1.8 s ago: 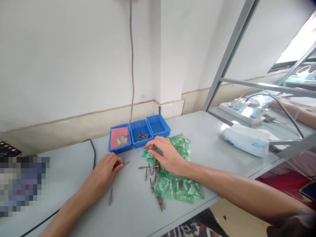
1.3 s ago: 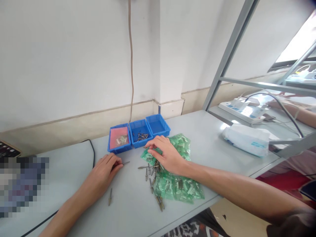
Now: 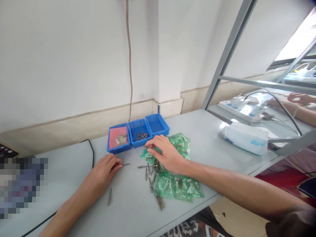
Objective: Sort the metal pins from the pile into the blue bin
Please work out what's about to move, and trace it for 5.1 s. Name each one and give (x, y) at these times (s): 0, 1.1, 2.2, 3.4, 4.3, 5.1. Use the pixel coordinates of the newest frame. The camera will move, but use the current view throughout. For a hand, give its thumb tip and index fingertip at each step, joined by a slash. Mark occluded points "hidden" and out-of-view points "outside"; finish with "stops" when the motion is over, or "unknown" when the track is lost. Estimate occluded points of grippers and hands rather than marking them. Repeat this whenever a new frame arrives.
metal pin: (125, 165) (125, 163) (124, 162) (122, 160) (118, 157) (116, 158)
left hand: (121, 166)/(120, 167) (120, 166)/(120, 165) (120, 166)/(119, 165) (119, 164)/(116, 165) (116, 161)/(115, 160) (115, 161)/(114, 161)

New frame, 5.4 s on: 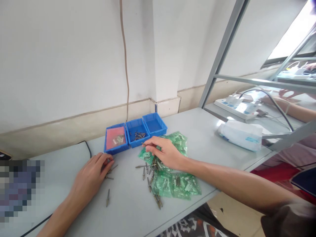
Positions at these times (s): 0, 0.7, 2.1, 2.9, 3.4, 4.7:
metal pin: (144, 145) (144, 145) (144, 145) (147, 139) (147, 140) (146, 145)
right hand: (147, 147)/(144, 147) (147, 146)/(143, 147) (148, 145)/(145, 148) (149, 141)/(148, 142) (150, 141)/(148, 145) (146, 147)/(150, 147)

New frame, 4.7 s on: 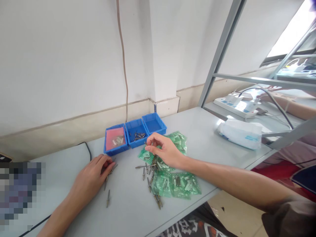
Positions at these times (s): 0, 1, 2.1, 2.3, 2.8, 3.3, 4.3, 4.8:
metal pin: (145, 145) (143, 149) (144, 147) (144, 148) (146, 140) (145, 139) (148, 136) (146, 139)
right hand: (145, 147)/(149, 147) (145, 151)/(145, 151) (146, 149)/(147, 148) (145, 150)/(148, 148) (149, 140)/(147, 145) (147, 142)/(148, 142) (149, 138)/(149, 142) (147, 143)/(149, 143)

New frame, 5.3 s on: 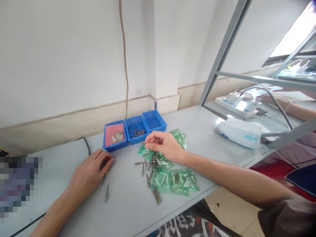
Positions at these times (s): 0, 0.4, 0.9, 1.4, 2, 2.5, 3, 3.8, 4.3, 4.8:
metal pin: (143, 142) (143, 145) (146, 137) (146, 134) (146, 135) (148, 133) (144, 141) (149, 132) (147, 139) (143, 141)
right hand: (145, 147)/(147, 145) (146, 148)/(148, 146) (148, 138)/(148, 143) (148, 137)/(148, 140) (149, 136)/(148, 138) (151, 135)/(152, 138) (148, 142)/(148, 144) (152, 134)/(152, 140) (147, 141)/(149, 142) (145, 143)/(146, 143)

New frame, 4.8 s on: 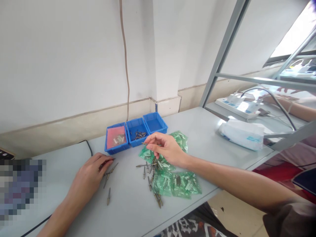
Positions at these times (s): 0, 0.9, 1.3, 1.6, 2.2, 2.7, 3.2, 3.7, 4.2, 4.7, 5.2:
metal pin: (144, 143) (143, 148) (143, 150) (145, 143) (146, 135) hidden hidden hidden hidden hidden hidden
metal pin: (114, 168) (114, 168) (114, 168) (114, 168) (114, 168) (114, 168) (114, 164) (115, 162) (115, 163) (116, 160) (115, 160)
metal pin: (106, 181) (106, 181) (106, 181) (106, 181) (106, 181) (106, 181) (110, 173) (109, 176) (108, 179) (107, 182) (107, 182)
left hand: (111, 161)/(112, 162) (111, 161)/(113, 162) (110, 161)/(112, 162) (111, 160)/(113, 162) (111, 161)/(112, 162) (112, 162)/(111, 163) (113, 162)/(113, 163) (115, 167)/(114, 163) (114, 166)/(116, 163) stops
right hand: (146, 146)/(147, 145) (145, 149)/(147, 149) (145, 151)/(145, 151) (149, 142)/(147, 148) (154, 139)/(149, 141) (150, 146)/(143, 134) (145, 165)/(147, 164) (151, 162)/(146, 165) (147, 159)/(148, 162) (146, 156)/(147, 159) (146, 156)/(147, 159)

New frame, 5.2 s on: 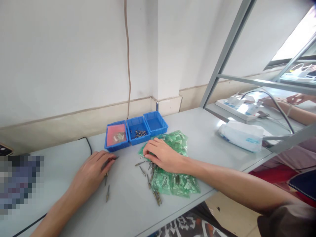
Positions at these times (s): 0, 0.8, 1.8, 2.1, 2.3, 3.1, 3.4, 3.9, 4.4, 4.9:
metal pin: hidden hidden hidden hidden hidden (143, 152) (144, 152) (146, 149) (145, 146) (145, 145)
right hand: (146, 155)/(147, 158) (146, 155)/(147, 158) (146, 155)/(146, 157) (146, 154)/(146, 157) (146, 154)/(146, 157) (148, 150)/(144, 153) (148, 150)/(144, 153) (149, 147)/(147, 150) (149, 145)/(146, 145) (149, 144)/(146, 145)

